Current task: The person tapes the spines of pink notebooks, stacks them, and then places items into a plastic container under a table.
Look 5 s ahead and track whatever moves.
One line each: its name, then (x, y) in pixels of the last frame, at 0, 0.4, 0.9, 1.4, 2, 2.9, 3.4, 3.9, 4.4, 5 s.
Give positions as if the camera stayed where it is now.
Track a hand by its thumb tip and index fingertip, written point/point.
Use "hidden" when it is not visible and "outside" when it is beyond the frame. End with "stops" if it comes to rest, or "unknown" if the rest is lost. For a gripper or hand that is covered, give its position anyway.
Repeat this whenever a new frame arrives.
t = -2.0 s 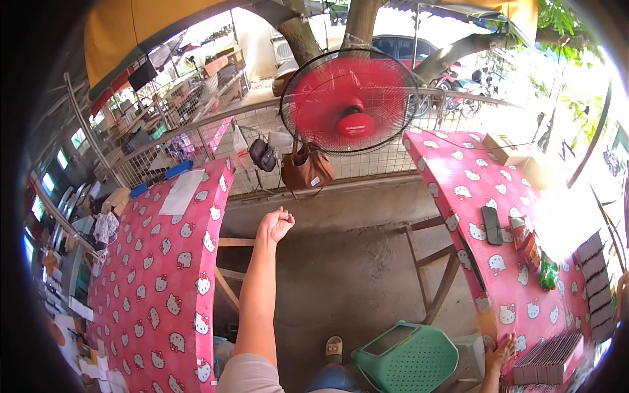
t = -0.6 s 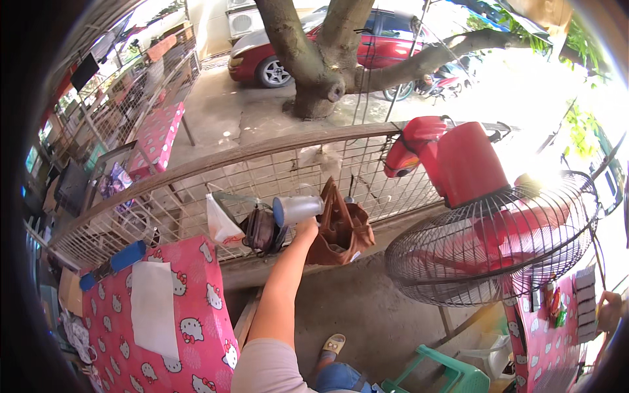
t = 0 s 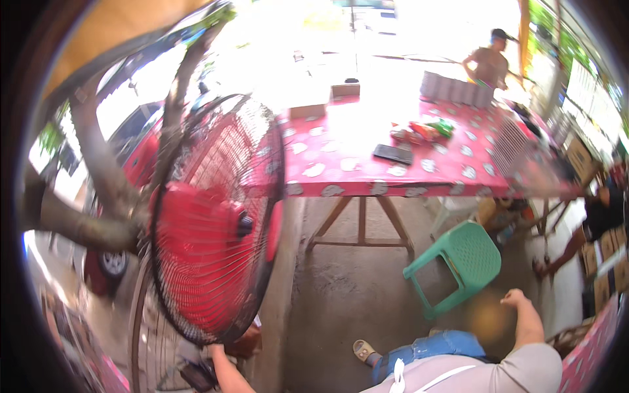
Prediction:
left hand: (219, 321)/(217, 321) (318, 306)/(309, 302) (462, 271)/(452, 267) (531, 187)/(519, 181) (530, 173)/(527, 158) (540, 163)/(538, 161) stops
right hand: (501, 302)/(505, 299) (524, 321)/(527, 321) (538, 297)/(539, 298) (536, 170)/(537, 170) (531, 171)/(534, 166) (546, 161)/(545, 158) (542, 161)/(540, 157) (541, 163)/(540, 160) (541, 162)/(542, 160) (538, 165)/(536, 158)

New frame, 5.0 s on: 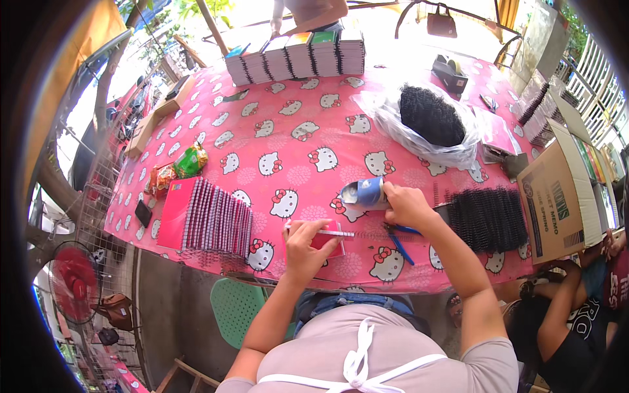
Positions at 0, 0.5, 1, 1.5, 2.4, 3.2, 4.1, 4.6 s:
blue slide sandal: (371, 194) (405, 191) (347, 213) (345, 186) (356, 199) stops
pink notebook: (320, 233) (319, 233) (325, 235) (324, 229) (308, 241) (317, 279) (152, 204) (181, 201)
black spiral coil: (367, 235) (364, 233) (350, 239) (328, 224) hidden (319, 273) (234, 225) (200, 201)
left hand: (338, 239)/(329, 226) (335, 236)/(323, 226) (324, 235)/(313, 216) (296, 233)/(294, 222) (306, 234)/(302, 224) (304, 258)/(302, 252) (143, 254)/(137, 241) (152, 226)/(163, 214)
right hand: (388, 212)/(390, 194) (371, 212)/(367, 193) (367, 217)/(355, 201) (363, 197)/(363, 178) (312, 232)/(312, 224) (317, 254)/(313, 255) (164, 230)/(162, 221) (192, 154)/(199, 168)

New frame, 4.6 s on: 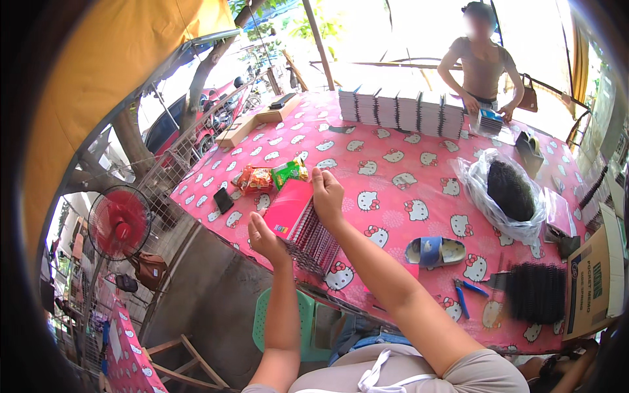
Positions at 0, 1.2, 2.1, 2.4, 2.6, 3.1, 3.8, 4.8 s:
blue slide sandal: (434, 252) (434, 252) (434, 252) (434, 252) (434, 252) (434, 252) (437, 241) (410, 250)
black spiral coil: hidden hidden (435, 271) (428, 272) (424, 277) (416, 276) (430, 284) (406, 284)
left hand: (249, 217)/(261, 211) (370, 276)/(350, 251) (404, 276)/(402, 267) (404, 278)/(400, 269) (403, 277)/(401, 268) (401, 280)/(401, 268) (404, 280)/(401, 266) (375, 270)/(376, 256)
right hand: (311, 171)/(311, 184) (409, 276)/(421, 267) (440, 275)/(439, 261) (428, 275)/(425, 267) (425, 275)/(422, 270) (413, 280)/(418, 269) (441, 261)/(445, 244) (425, 261)/(417, 242)

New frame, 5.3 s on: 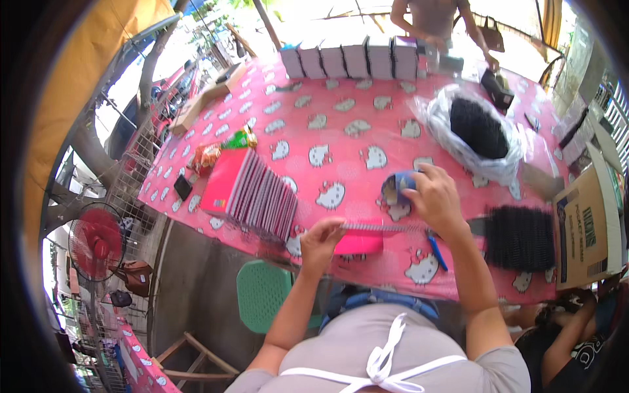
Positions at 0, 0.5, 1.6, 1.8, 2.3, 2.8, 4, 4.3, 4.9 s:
blue slide sandal: (401, 188) (416, 187) stops
pink notebook: (358, 231) (344, 234) (334, 279) (272, 277) (225, 177) stops
pink notebook: (360, 245) (360, 245) (360, 245) (360, 245) (360, 245) (362, 232) (354, 229) stops
black spiral coil: (378, 228) (352, 224) (350, 275) (286, 273) (251, 188) (240, 183) hidden hidden hidden
black spiral coil: hidden hidden hidden hidden hidden hidden (444, 207) (395, 225) (375, 233)
left hand: (343, 227)/(342, 218) (343, 234)/(341, 221) (337, 259)/(331, 251) (261, 239)/(276, 229) (185, 198)/(202, 192) (308, 239)/(293, 219) (366, 235)/(362, 226) (367, 236)/(362, 228) (361, 238)/(361, 225)
right hand: (409, 197)/(413, 183) (351, 230)/(355, 219) (348, 256)/(345, 247) (285, 246)/(272, 224) (240, 146)/(243, 138) (379, 230)/(394, 222) (441, 220)/(440, 209) (389, 232)/(387, 222) (374, 236)/(380, 227)

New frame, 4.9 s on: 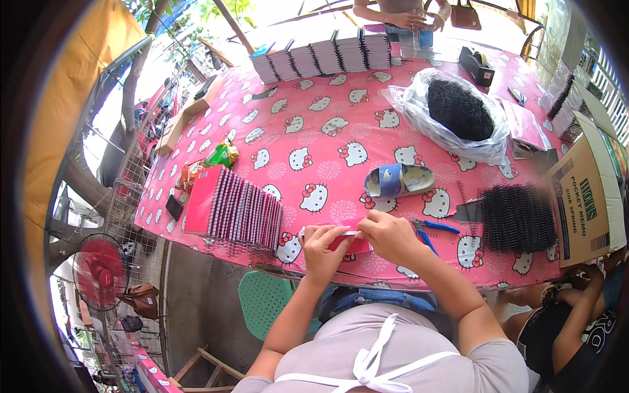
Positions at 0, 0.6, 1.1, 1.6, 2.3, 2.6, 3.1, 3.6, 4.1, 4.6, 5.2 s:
blue slide sandal: (399, 181) (399, 181) (390, 173) (386, 198) (370, 172) (397, 189) stops
blue-handled pliers: (429, 231) (429, 231) (429, 231) (429, 231) (429, 231) (416, 229) (362, 253) (399, 242) (431, 236) stops
pink notebook: (332, 234) (331, 233) (342, 235) (346, 234) (346, 231) (322, 233) (347, 230) (261, 208) (199, 199) stops
pink notebook: (358, 245) (358, 245) (358, 245) (358, 245) (358, 245) (358, 245) (358, 245) (358, 245) (341, 237) (343, 232) (335, 233)
black spiral coil: (360, 233) (355, 233) (388, 237) (381, 236) (347, 226) (336, 216) (354, 221) (283, 211) (217, 200) hidden hidden
left hand: (348, 239)/(346, 227) (348, 238)/(345, 226) (354, 238)/(345, 227) (343, 236)/(334, 220) (321, 235)/(316, 225) (327, 239)/(321, 231) (346, 245)/(342, 236) (219, 226)/(217, 237) (175, 221)/(168, 219) (352, 236)/(354, 228) (356, 234)/(354, 228)
right hand: (360, 235)/(364, 226) (353, 233)/(361, 227) (410, 194)/(409, 176) (385, 212)/(371, 191) (395, 183)/(389, 166) (413, 237)/(427, 211) (371, 262)/(376, 239) (405, 245)/(415, 230) (360, 232)/(376, 218) (367, 231)/(374, 220) (384, 232)/(379, 221)

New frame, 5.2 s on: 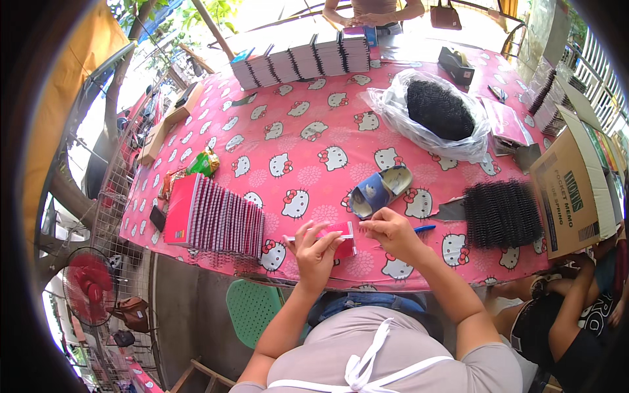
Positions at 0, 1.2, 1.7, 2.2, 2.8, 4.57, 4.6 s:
blue slide sandal: (380, 192) (380, 192) (380, 192) (372, 179) (351, 210) (372, 195) (372, 195)
blue-handled pliers: (423, 230) (423, 230) (423, 230) (423, 230) (423, 230) (380, 243) (371, 247)
black spiral coil: (370, 229) (365, 236) (360, 237) (371, 235) (357, 239) (330, 224) (329, 224)
left hand: (341, 238)/(338, 232) (350, 241)/(341, 233) (347, 244)/(341, 235) (339, 240)/(331, 230) (327, 238)/(315, 222) (327, 248)/(322, 240) (326, 248)/(322, 240)
right hand: (369, 235)/(363, 224) (366, 238)/(363, 232) (355, 240)/(360, 232) (391, 193)/(385, 170) (370, 215)/(360, 197) (379, 257)/(382, 236) (374, 259)/(376, 238)

